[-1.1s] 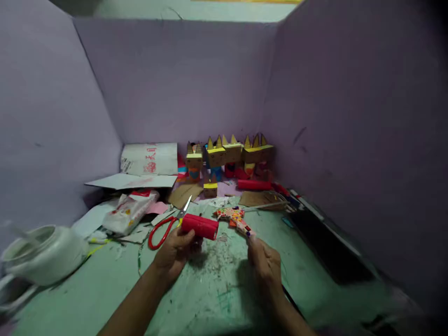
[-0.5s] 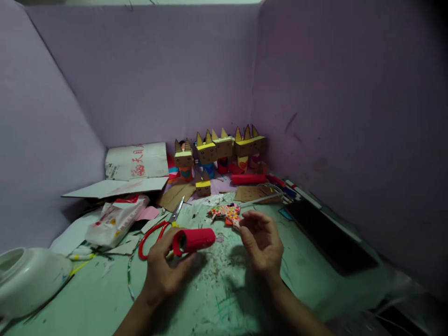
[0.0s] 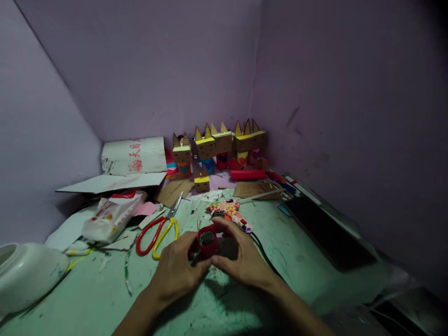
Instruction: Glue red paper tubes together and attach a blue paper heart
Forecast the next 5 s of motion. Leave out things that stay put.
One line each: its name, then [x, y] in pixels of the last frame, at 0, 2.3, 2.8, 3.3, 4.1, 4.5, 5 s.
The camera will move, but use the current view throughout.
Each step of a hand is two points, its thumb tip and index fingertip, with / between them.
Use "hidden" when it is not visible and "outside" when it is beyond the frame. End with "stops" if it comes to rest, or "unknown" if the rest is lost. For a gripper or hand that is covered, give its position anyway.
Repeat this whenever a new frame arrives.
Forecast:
longer red paper tube: [207, 242] [184, 250] [189, 278] [207, 231] [206, 244] [207, 237] [216, 240]
left hand: [211, 256]/[206, 242] [202, 271]/[207, 237] [198, 293]/[214, 293] [184, 277]/[200, 206] [199, 241]/[200, 224] [207, 253]/[207, 234] [211, 247]/[207, 230]

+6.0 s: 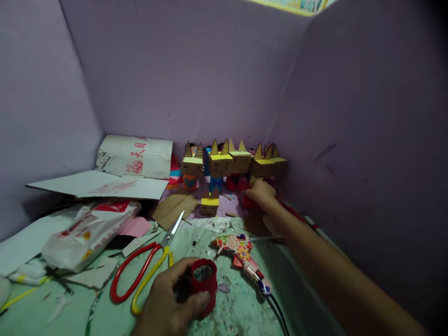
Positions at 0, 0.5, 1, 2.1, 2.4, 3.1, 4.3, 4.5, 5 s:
longer red paper tube: [203, 286] [197, 279] [198, 305] [196, 303] [202, 302] hidden outside [222, 326] [228, 319]
shorter red paper tube: [250, 194] [252, 182] [224, 307] [221, 299] [225, 295] [238, 281] [248, 219] stops
red and yellow scissors: [154, 260] [154, 260] [154, 260] [154, 260] [154, 260] [154, 260] [154, 260] [158, 260] [140, 250]
left hand: [210, 293]/[209, 268] [204, 281]/[202, 260] [209, 325]/[205, 286] [211, 334]/[208, 315] [215, 329]/[212, 294] unknown
right hand: [247, 187]/[252, 186] [252, 189]/[258, 185] outside/[219, 298] [225, 328]/[222, 284] [229, 325]/[225, 274] [251, 289]/[239, 260] outside/[212, 329] outside/[210, 313] outside/[212, 303]

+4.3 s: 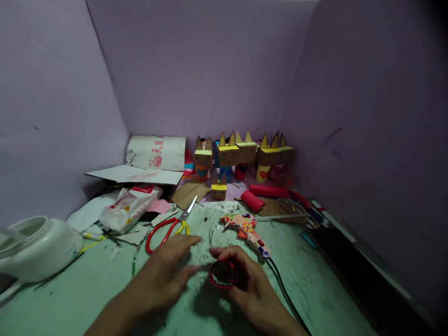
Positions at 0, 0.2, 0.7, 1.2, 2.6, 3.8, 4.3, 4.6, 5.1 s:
longer red paper tube: [223, 275] [226, 267] [230, 262] [235, 260] [233, 260] [235, 250] [232, 254] stops
red and yellow scissors: [176, 226] [178, 229] [165, 221] hidden [167, 297] [183, 283] [171, 283] [173, 283] [175, 283]
left hand: [195, 261]/[205, 238] [168, 246]/[179, 228] [164, 231]/[164, 213] unknown
right hand: [216, 286]/[218, 265] [216, 282]/[217, 259] [221, 280]/[219, 253] [227, 278]/[224, 256] [226, 271]/[220, 246] [228, 261]/[225, 235] [227, 268]/[220, 243] [224, 268]/[219, 241] [223, 266]/[224, 237]

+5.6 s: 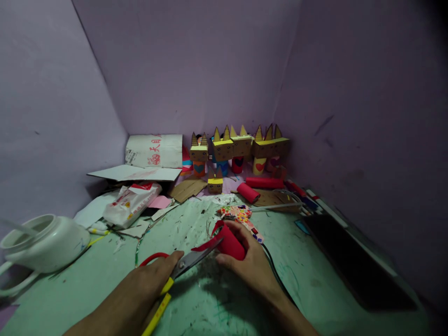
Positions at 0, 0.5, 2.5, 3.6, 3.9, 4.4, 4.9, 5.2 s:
longer red paper tube: [230, 242] [223, 248] [221, 252] [222, 247] [224, 245] stops
red and yellow scissors: [174, 271] [175, 271] [165, 278] [171, 278] [170, 280] [173, 280] stops
red paper strip: [204, 245] [200, 249] [190, 255] [194, 257] [193, 259] stops
left hand: [165, 292]/[184, 255] [162, 290]/[184, 254] [152, 296]/[175, 260] [159, 299]/[181, 268] [160, 301]/[180, 264] [160, 307]/[182, 272] [161, 304]/[184, 271] [161, 303]/[186, 268]
right hand: [215, 256]/[219, 229] [213, 262]/[209, 242] [221, 264]/[211, 248] [213, 263]/[224, 217] [220, 259]/[229, 214] [223, 256]/[230, 216] [227, 253]/[235, 215] [228, 253]/[235, 216]

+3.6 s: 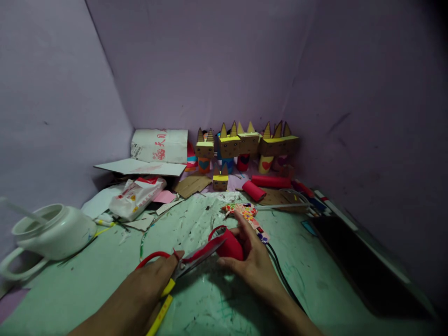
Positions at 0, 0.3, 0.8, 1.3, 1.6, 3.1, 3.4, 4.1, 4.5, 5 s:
longer red paper tube: [227, 244] [229, 242] [230, 244] [232, 244] [232, 244] [233, 242] [228, 240] [222, 245] [213, 239] [222, 238]
red and yellow scissors: [176, 272] [175, 273] [177, 274] [179, 273] [180, 273] [180, 267] [162, 221] [202, 230] [189, 235] [195, 233]
red paper strip: [199, 252] [198, 254] [198, 256] [200, 257] [200, 256] [201, 235] [175, 250] [185, 266] [195, 283] [195, 283]
left hand: [164, 292]/[185, 263] [165, 293]/[185, 258] [165, 299]/[187, 266] [166, 296]/[188, 266] [166, 295]/[190, 263] [174, 282]/[191, 250] [162, 220]/[165, 212] [215, 250]/[211, 220] [209, 241]/[196, 224] [212, 237]/[201, 221]
right hand: [219, 259]/[230, 214] [225, 256]/[235, 211] [228, 253]/[237, 213] [232, 250]/[241, 213] [233, 250]/[242, 213] [228, 248]/[240, 214] [226, 252]/[227, 226] [232, 256]/[228, 217] [213, 269]/[227, 244] [233, 249]/[226, 233]

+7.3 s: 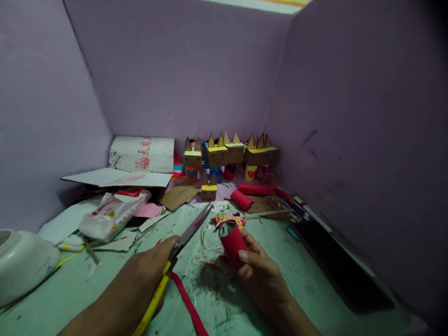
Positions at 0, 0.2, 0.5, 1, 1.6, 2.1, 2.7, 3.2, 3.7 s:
longer red paper tube: [233, 245] [233, 246] [231, 247] [232, 252] [233, 249] [232, 251] [232, 252] [234, 255] [234, 256]
red and yellow scissors: hidden [175, 263] [179, 271] [179, 274] [175, 277] [172, 281] [173, 281] [172, 281] [171, 285]
right hand: [239, 254]/[237, 232] [238, 258]/[237, 233] [235, 262]/[234, 237] [234, 265]/[234, 240] [230, 264]/[235, 243] [227, 265]/[233, 245] [228, 260]/[233, 247] [230, 261]/[235, 254] [228, 262]/[235, 244]

